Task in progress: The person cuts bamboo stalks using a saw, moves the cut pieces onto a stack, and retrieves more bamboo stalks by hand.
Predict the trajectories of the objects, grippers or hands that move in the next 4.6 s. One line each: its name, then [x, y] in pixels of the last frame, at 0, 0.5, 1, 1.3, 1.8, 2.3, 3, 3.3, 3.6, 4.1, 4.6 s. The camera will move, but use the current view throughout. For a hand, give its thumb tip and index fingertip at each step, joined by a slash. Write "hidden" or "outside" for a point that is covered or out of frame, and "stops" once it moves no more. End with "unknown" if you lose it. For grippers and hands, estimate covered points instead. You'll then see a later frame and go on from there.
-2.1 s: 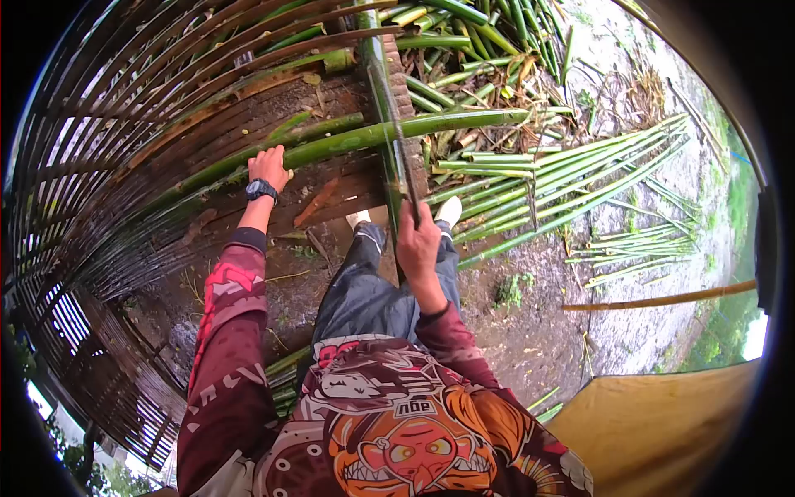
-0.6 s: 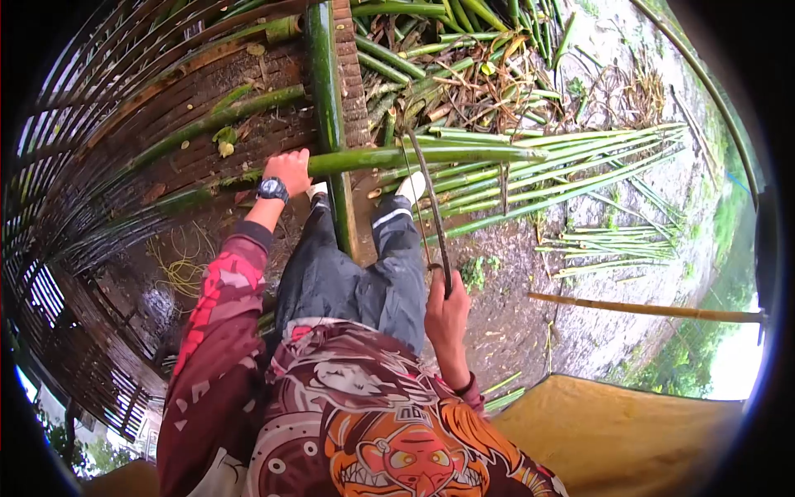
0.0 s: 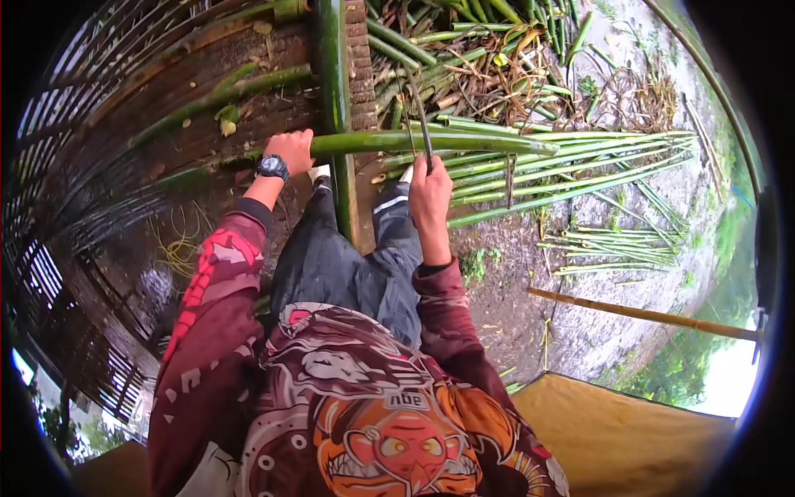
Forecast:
bow saw: [420, 114] [418, 127] [420, 113] [423, 111] [422, 129] [422, 115] [423, 118] [425, 112] [436, 142] [421, 100] [429, 130]
green bamboo stalk: [318, 145] [318, 147] [316, 142] [314, 139] [316, 136] [314, 127] stops
left hand: [310, 156]/[304, 140] [312, 160]/[306, 145] [309, 153]/[306, 135] [304, 143]/[301, 134] [306, 144]/[302, 132] [306, 146]/[304, 126] [308, 135]/[302, 116] [310, 133]/[300, 119] [308, 133]/[299, 120] [307, 141]/[308, 125] [309, 132]/[300, 117]
right hand: [421, 156]/[422, 160] [421, 179]/[420, 185] [416, 183]/[414, 188] [420, 170]/[417, 175] [424, 178]/[427, 185] [420, 183]/[417, 190] [423, 172]/[422, 184] [423, 172]/[421, 179] [445, 206]/[443, 215] [418, 173]/[417, 181] [438, 191]/[433, 199]

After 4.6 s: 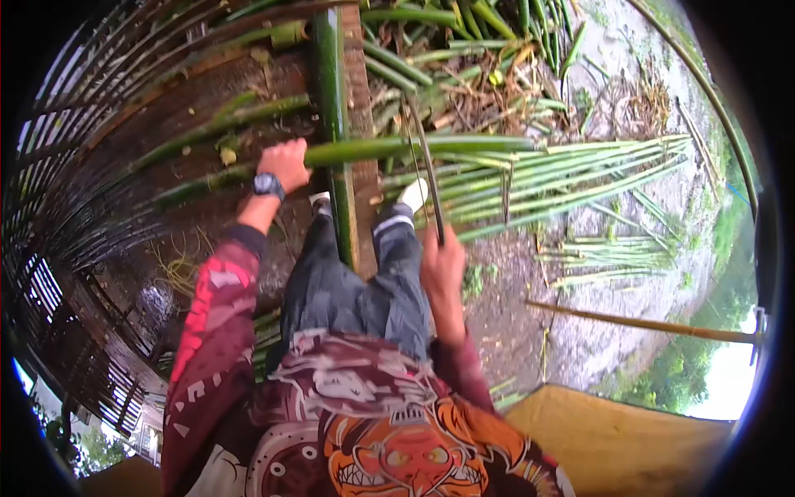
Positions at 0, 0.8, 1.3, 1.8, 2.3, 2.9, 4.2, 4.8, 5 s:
bow saw: [427, 168] [438, 183] [445, 209] [444, 200] [368, 150] [225, 88] stops
green bamboo stalk: [313, 155] [311, 157] [299, 162] [302, 160] [250, 182] [175, 168] [241, 429] hidden hidden
left hand: [309, 164]/[300, 149] [308, 163]/[298, 152] [308, 168]/[298, 153] [307, 169]/[298, 152] [311, 183]/[289, 155] [216, 144]/[228, 146] [252, 414]/[263, 417] [225, 320]/[222, 313] [305, 262]/[298, 239]
right hand: [436, 230]/[432, 236] [446, 257]/[442, 269] [451, 276]/[445, 288] [444, 255]/[437, 262] [391, 235]/[409, 238] [331, 184]/[312, 153] [236, 320]/[230, 302] [318, 233]/[319, 226] [400, 242]/[405, 239]

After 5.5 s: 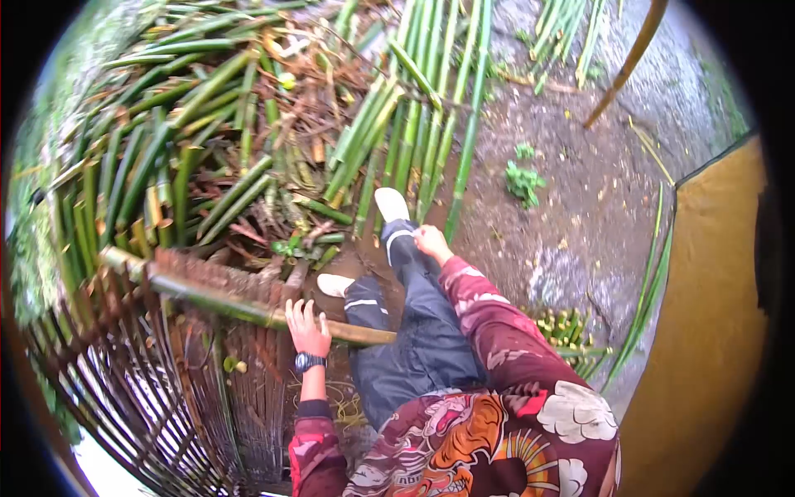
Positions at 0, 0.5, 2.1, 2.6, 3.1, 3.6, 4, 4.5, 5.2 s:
long dark green bamboo stalk: [473, 118] [473, 118] [330, 241] [287, 368] [293, 364] [276, 352] [259, 351] [252, 342] [244, 353]
left hand: [320, 316]/[309, 304] [328, 309]/[321, 303] outside [296, 413]/[272, 397] [291, 451]/[275, 449] [269, 428]/[252, 418] [247, 429]/[237, 422] [237, 426]/[231, 422] [240, 424]/[229, 418]
right hand: [416, 233]/[417, 237] [441, 219]/[452, 220] [297, 302]/[300, 305] [314, 395]/[312, 392] [319, 223]/[316, 226] [274, 276]/[276, 279] [238, 300]/[246, 304] [217, 315]/[227, 317] [197, 334]/[189, 334]

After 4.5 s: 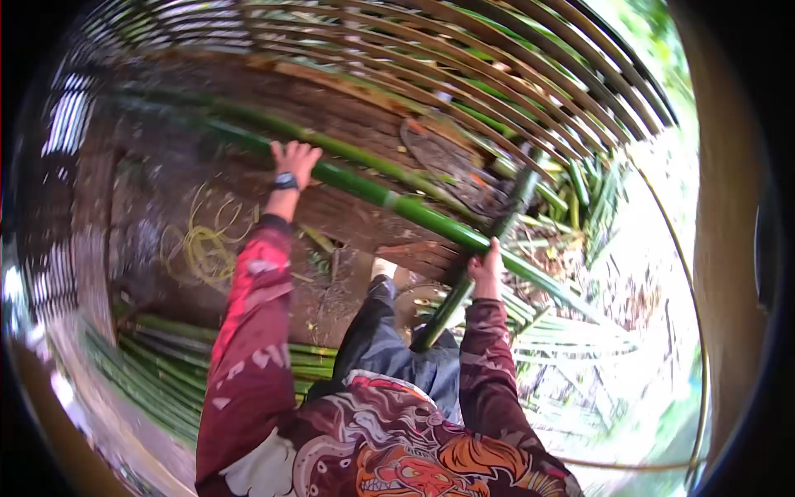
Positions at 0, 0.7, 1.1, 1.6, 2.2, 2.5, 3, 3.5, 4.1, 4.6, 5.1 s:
bow saw: [437, 158] [440, 159] [503, 230] [497, 289] [489, 284] [487, 245] [514, 303] [529, 312] [535, 304] [533, 316] [534, 267]
long dark green bamboo stalk: [388, 199] [403, 201] [422, 211] [437, 218] [441, 222] [445, 219] [474, 251] [485, 274] stops
left hand: [307, 163]/[316, 155] [302, 163]/[316, 149] [301, 163]/[317, 148] [301, 165]/[317, 149] [299, 164]/[314, 149] [324, 182]/[346, 144] [440, 237]/[445, 229] [460, 266]/[462, 255] stops
right hand: [495, 237]/[487, 243] [490, 210]/[489, 196] [498, 304]/[506, 294] [487, 338]/[489, 337] [487, 336]/[490, 334] [482, 295]/[483, 297] [503, 354]/[500, 353] [524, 355]/[519, 354] [531, 345]/[527, 345] [531, 355]/[525, 354] [529, 306]/[526, 306]

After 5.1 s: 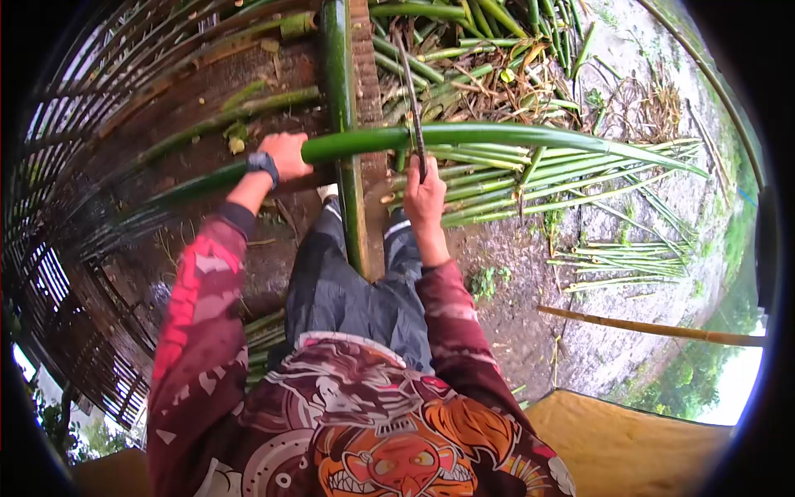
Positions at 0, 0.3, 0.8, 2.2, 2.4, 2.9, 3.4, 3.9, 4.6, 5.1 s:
bow saw: [412, 102] [440, 185] [414, 112] [416, 103] [413, 98] [415, 109] [433, 170] [411, 112] [413, 133] [435, 216]
long dark green bamboo stalk: [352, 143] [350, 143] [346, 144] [348, 129] [347, 129] [350, 142] [353, 146] [349, 148] [352, 173] [352, 172]
left hand: [308, 165]/[301, 147] [308, 166]/[301, 146] [309, 158]/[306, 141] [309, 151]/[307, 132] [314, 150]/[311, 123] [318, 156]/[307, 140] [319, 165]/[310, 146] [314, 159]/[310, 140] [321, 185]/[313, 167] [320, 179]/[312, 163]
right hand: [415, 160]/[415, 162] [447, 246]/[443, 249] [419, 159]/[420, 170] [427, 161]/[429, 167] [416, 138]/[418, 149] [419, 165]/[422, 175] [444, 239]/[440, 239] [416, 152]/[417, 162] [416, 173]/[416, 183] [440, 281]/[434, 282]

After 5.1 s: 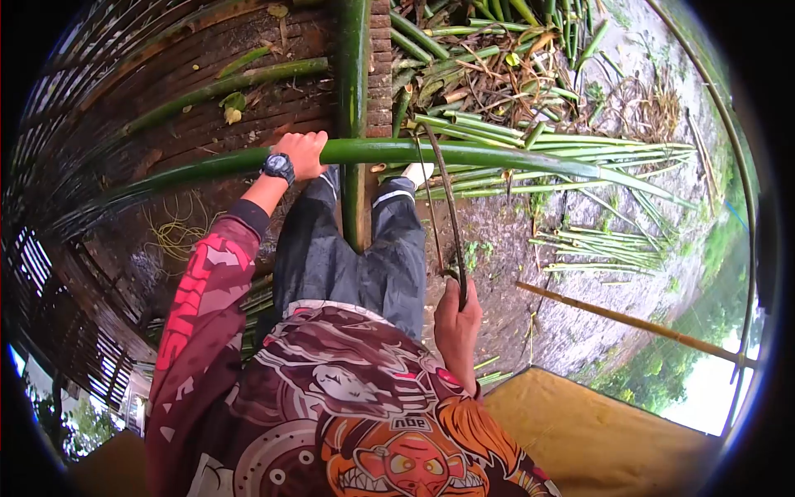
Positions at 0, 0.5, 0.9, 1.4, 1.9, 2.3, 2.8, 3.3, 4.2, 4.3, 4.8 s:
bow saw: [448, 209] [430, 143] [438, 170] [430, 139] [431, 135] [439, 191] [429, 133] [439, 173] [433, 153] [438, 160] [437, 163]
right hand: [450, 273]/[442, 272] [426, 197]/[423, 203] [437, 238]/[430, 244] [427, 186]/[425, 194] [420, 197]/[418, 204] [440, 259]/[435, 261] [428, 181]/[424, 190] [437, 234]/[431, 238] [428, 211]/[424, 215] [434, 219]/[428, 226] [440, 221]/[437, 227]

